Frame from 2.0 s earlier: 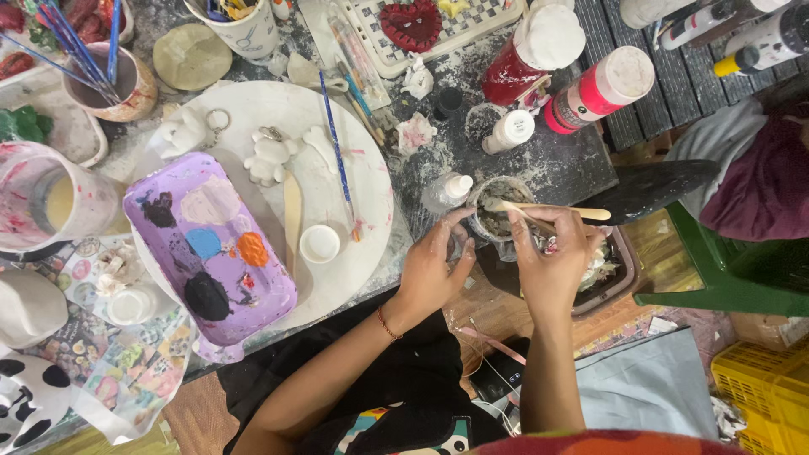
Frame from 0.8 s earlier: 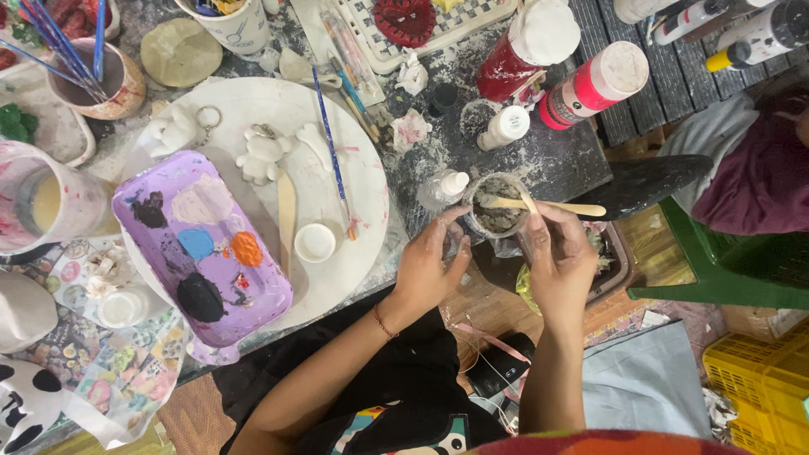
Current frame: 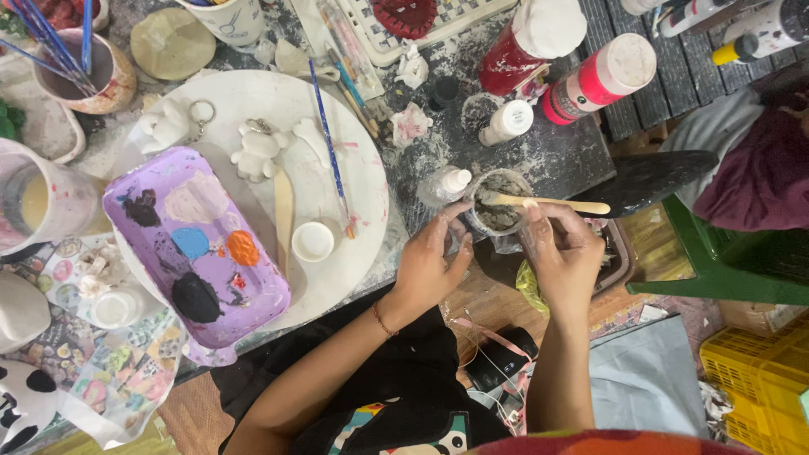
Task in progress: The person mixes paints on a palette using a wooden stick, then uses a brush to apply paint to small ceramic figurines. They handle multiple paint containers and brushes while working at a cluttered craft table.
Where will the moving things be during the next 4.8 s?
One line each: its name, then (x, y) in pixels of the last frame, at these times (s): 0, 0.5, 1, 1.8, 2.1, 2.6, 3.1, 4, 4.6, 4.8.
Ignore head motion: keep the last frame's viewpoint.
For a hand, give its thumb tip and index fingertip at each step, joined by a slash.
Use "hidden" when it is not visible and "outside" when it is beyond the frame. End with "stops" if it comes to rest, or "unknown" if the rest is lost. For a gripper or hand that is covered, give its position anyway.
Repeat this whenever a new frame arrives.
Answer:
wooden craft stick: (533, 212) (534, 206) (530, 208) (531, 203) (525, 200) (529, 202) (552, 210) (361, 252) (360, 292) (361, 279)
left hand: (468, 244)/(466, 205) (468, 242)/(468, 206) (468, 240)/(466, 207) (467, 241)/(465, 207) (466, 241)/(465, 207) (467, 240)/(465, 208) (473, 252)/(477, 220) (161, 359)/(48, 357) (185, 353)/(90, 353) (163, 338)/(54, 335)
right hand: (532, 213)/(528, 209) (531, 203)/(532, 197) (528, 212)/(532, 194) (531, 216)/(528, 186) (526, 207)/(526, 189) (528, 211)/(527, 196) (559, 211)/(544, 216) (353, 277)/(333, 257) (347, 292)/(358, 261) (336, 273)/(365, 255)

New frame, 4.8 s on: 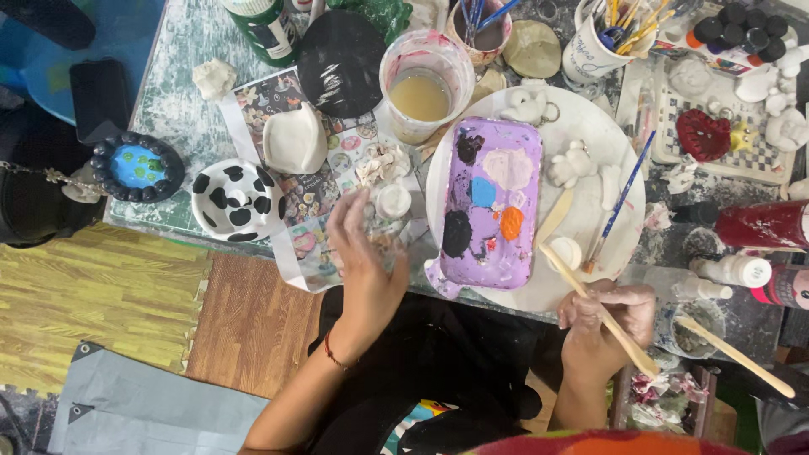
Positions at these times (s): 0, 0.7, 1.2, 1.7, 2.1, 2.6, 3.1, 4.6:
wooden craft stick: (599, 311) (628, 290) (611, 279) (512, 293) (478, 282) (508, 264) (549, 274) (528, 342)
small white paint jar: (393, 202) (391, 208) (398, 218) (423, 222) (421, 225) (427, 227) (419, 222) (402, 230)
left hand: (400, 245)/(365, 193) (401, 221)/(384, 180) (414, 227)/(390, 197) (427, 231)/(425, 204) (431, 238)/(425, 208) (431, 245)/(437, 217) (429, 238)/(418, 205) (428, 240)/(403, 203)
right hand: (587, 294)/(607, 295) (627, 270)/(610, 289) (592, 259)/(616, 268) (516, 313)/(530, 282) (465, 295)/(479, 274) (509, 259)/(508, 256) (576, 269)/(568, 273) (538, 353)/(529, 354)

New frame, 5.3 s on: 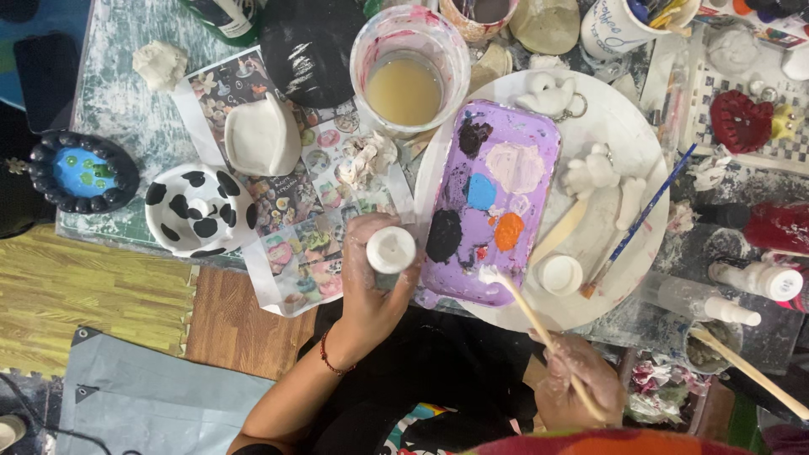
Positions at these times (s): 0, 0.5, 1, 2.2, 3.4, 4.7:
wooden craft stick: (545, 339) (542, 351) (484, 319) (526, 337) (595, 336) (575, 359)
small white paint jar: (391, 250) (403, 259) (400, 264) (388, 254) (396, 264) (417, 357)
white jar cap: (560, 276) (560, 276) (560, 276) (560, 276) (560, 276) (469, 373)
left hand: (414, 258)/(392, 228) (420, 270)/(417, 234) (421, 274)/(416, 242) (422, 258)/(398, 225) (424, 268)/(403, 231) (436, 396)/(438, 326)
right hand: (568, 357)/(539, 340) (558, 352)/(560, 336) (494, 330)/(508, 309) (515, 361)/(511, 338) (532, 379)/(547, 336) (482, 412)/(551, 406)

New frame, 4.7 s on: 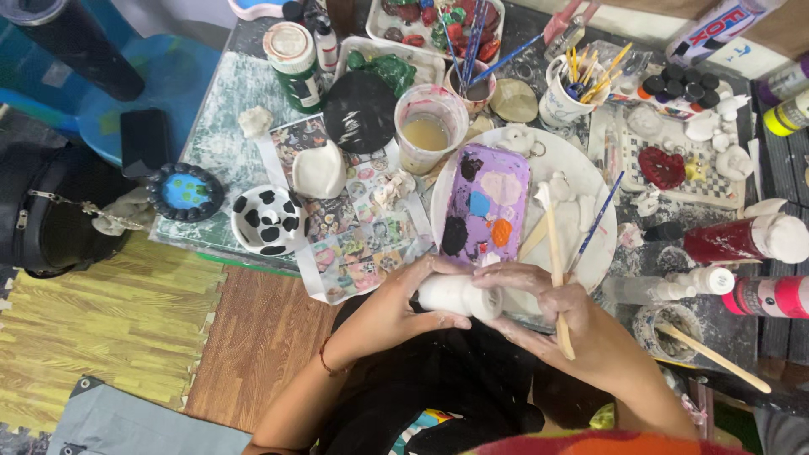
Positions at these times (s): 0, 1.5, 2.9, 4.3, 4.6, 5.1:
wooden craft stick: (556, 272) (533, 234) (384, 146) (423, 82) (389, 45) (551, 31)
small white paint jar: (450, 294) (453, 276) (263, 141) stops
white jar cap: (488, 301) (488, 272) (257, 134) stops
left hand: (465, 329)/(463, 277) (453, 301)/(460, 269) (272, 149)/(247, 118) (407, 130)/(424, 135) (373, 94)/(392, 96) (536, 59)/(537, 76)
right hand: (500, 328)/(545, 305) (481, 284)/(501, 252) (353, 225)/(346, 194) (619, 241)/(632, 207) (646, 100)/(645, 84) (608, 70)/(615, 67)

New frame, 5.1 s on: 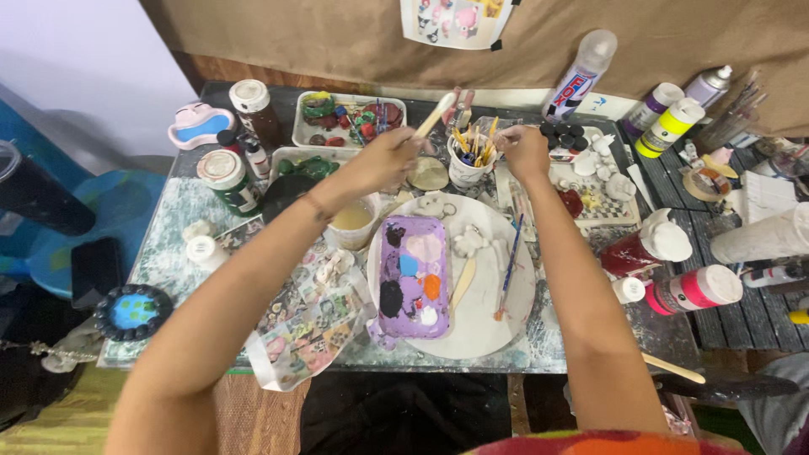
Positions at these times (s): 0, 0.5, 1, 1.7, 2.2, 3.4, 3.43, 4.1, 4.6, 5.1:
wooden craft stick: (427, 124) (453, 118) (451, 113) (443, 105) (402, 142) (576, 336) (575, 335) (577, 327) (577, 320) (575, 314)
thin yellow paintbrush: hidden hidden (481, 142) (490, 113) (504, 181) hidden hidden hidden hidden hidden
left hand: (422, 145)/(428, 157) (446, 134)/(450, 145) (442, 132)/(445, 142) (439, 121)/(441, 135) (436, 210)/(422, 186) (582, 372)/(572, 356) (581, 371)/(571, 355) (583, 365)/(569, 349) (587, 359)/(569, 341) (582, 357)/(566, 337)
right hand: (499, 139)/(503, 136) (491, 139)/(496, 134) (476, 144)/(481, 135) (513, 87)/(508, 84) (566, 162)/(551, 151) (644, 356)/(650, 351) (642, 356)/(649, 350) (628, 361)/(630, 352) (634, 364)/(634, 354) (633, 363)/(638, 360)

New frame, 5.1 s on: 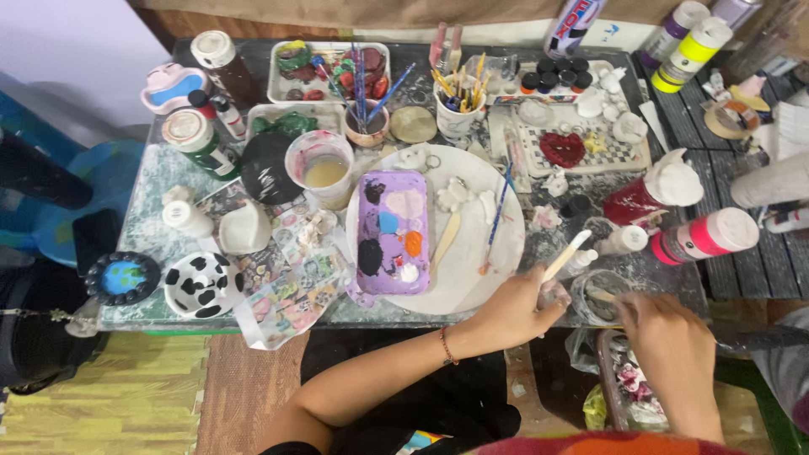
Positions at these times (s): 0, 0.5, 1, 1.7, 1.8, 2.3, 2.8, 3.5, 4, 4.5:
wooden craft stick: (560, 260) (559, 260) (568, 266) (589, 271) (588, 270) (578, 265) (566, 261) (513, 233) (347, 174) (156, 35)
thin yellow paintbrush: hidden hidden hidden hidden hidden hidden hidden (592, 281) (414, 191) (239, 40)
left hand: (565, 304)/(550, 285) (565, 303)/(554, 283) (577, 309)/(561, 298) (594, 313)/(584, 306) (594, 313)/(586, 303) (590, 310)/(576, 294) (571, 302)/(569, 281) (525, 278)/(517, 266) (373, 222)/(373, 207) (207, 63)/(197, 72)
right hand: (623, 308)/(629, 305) (619, 312)/(625, 311) (617, 311)/(631, 307) (616, 309)/(618, 299) (617, 304)/(622, 300) (610, 309)/(619, 305) (611, 306)/(616, 293) (567, 290)/(578, 283) (394, 211)/(403, 190) (216, 55)/(236, 35)

